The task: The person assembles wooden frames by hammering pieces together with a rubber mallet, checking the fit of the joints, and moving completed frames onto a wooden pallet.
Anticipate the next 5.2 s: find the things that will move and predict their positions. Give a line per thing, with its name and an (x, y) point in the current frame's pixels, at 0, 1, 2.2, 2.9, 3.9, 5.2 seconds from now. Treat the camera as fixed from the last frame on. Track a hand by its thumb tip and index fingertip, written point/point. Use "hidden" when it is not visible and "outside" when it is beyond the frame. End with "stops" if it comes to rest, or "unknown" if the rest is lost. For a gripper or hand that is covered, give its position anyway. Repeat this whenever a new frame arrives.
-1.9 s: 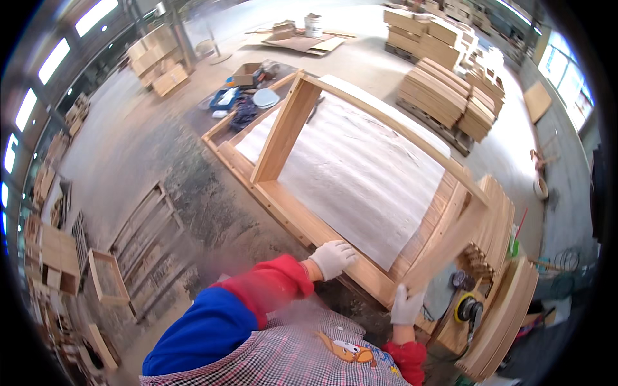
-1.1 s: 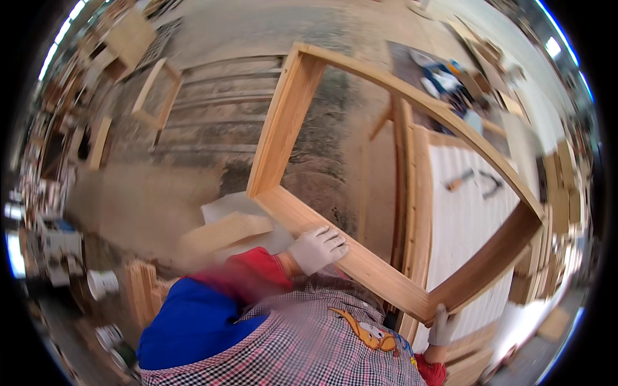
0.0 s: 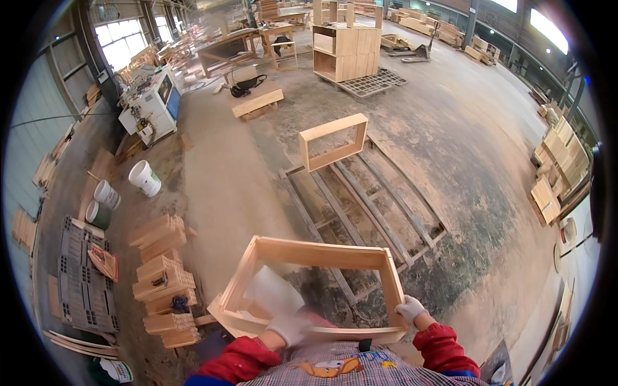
rectangular wooden frame: (314, 288) (307, 169) (342, 153) (343, 154) (347, 153) (349, 154)
left hand: (307, 336)/(307, 327) (281, 168)/(280, 157) (240, 189)/(239, 194) (283, 162)/(284, 162) (317, 144)/(314, 148) (256, 151)/(255, 156)
right hand: (395, 309)/(397, 304) (307, 175)/(309, 179) (348, 155)/(348, 160) (348, 155)/(349, 163) (351, 155)/(350, 161) (288, 175)/(291, 181)

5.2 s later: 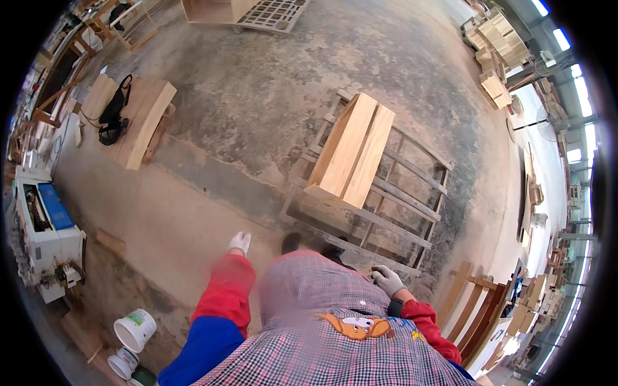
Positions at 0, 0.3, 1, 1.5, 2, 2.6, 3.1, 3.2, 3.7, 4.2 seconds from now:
rectangular wooden frame: hidden hidden (384, 348) (384, 348) (387, 342) (412, 344) (453, 384) (460, 383) outside (462, 372)
left hand: (251, 233)/(248, 233) (247, 259)/(244, 260) (306, 196)/(304, 197) (390, 246)/(386, 242) (454, 265)/(451, 262) (450, 282)/(448, 275) (490, 319)/(485, 315) (497, 326)/(490, 329) (488, 348)/(483, 353) (477, 342)/(477, 339)
right hand: (374, 275)/(373, 271) (376, 299)/(376, 296) (373, 323)/(370, 321) (373, 340)/(368, 338) (384, 352)/(379, 359) (414, 357)/(405, 356) outside outside outside outside

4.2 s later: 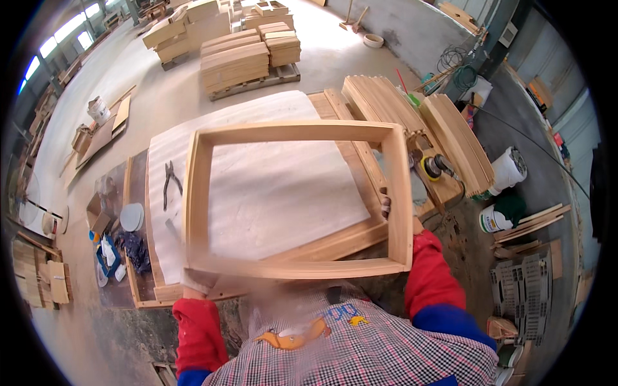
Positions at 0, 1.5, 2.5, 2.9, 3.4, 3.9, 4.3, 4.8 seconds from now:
rectangular wooden frame: (297, 200) (288, 202) (289, 191) (290, 195) (290, 196) (291, 197) (290, 198) (284, 196)
scraper with wooden handle: (174, 232) (174, 232) (333, 184) (362, 150) (364, 146) (363, 153) (357, 149) (343, 155)
left hand: (220, 265)/(218, 258) (209, 258)/(214, 253) (305, 211)/(304, 192) (317, 257)/(307, 241) (317, 257)/(308, 243) (318, 257)/(309, 242) (317, 257)/(309, 243) (314, 245)/(308, 233)
right hand: (396, 191)/(384, 191) (385, 177)/(393, 171) (326, 183)/(322, 180) (362, 147)/(358, 144) (366, 141)/(358, 138) (357, 157)/(361, 148) (353, 152)/(357, 144) (343, 157)/(342, 147)

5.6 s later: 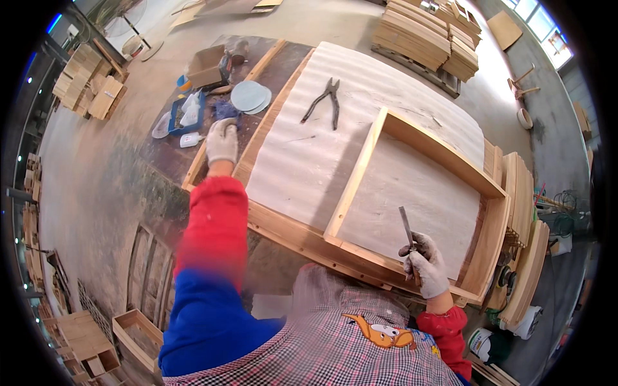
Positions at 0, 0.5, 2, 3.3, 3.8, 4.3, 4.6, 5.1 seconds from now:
rectangular wooden frame: (420, 203) (420, 203) (433, 212) (462, 201) (513, 177) (512, 166) (506, 174) (443, 182)
scraper with wooden handle: (409, 241) (317, 270) hidden (359, 177) stops
dark blue rag: (225, 114) (275, 190) (229, 168) stops
left hand: (234, 130)/(234, 125) (246, 180)/(241, 172) (413, 277)/(414, 266) (371, 263)/(336, 212) unknown
right hand: (414, 252)/(412, 233) (335, 272)/(319, 253) (453, 315)/(448, 310) (478, 265)/(475, 255) (435, 262)/(420, 263) (432, 262)/(414, 262) (430, 261)/(412, 265) (469, 257)/(464, 259)

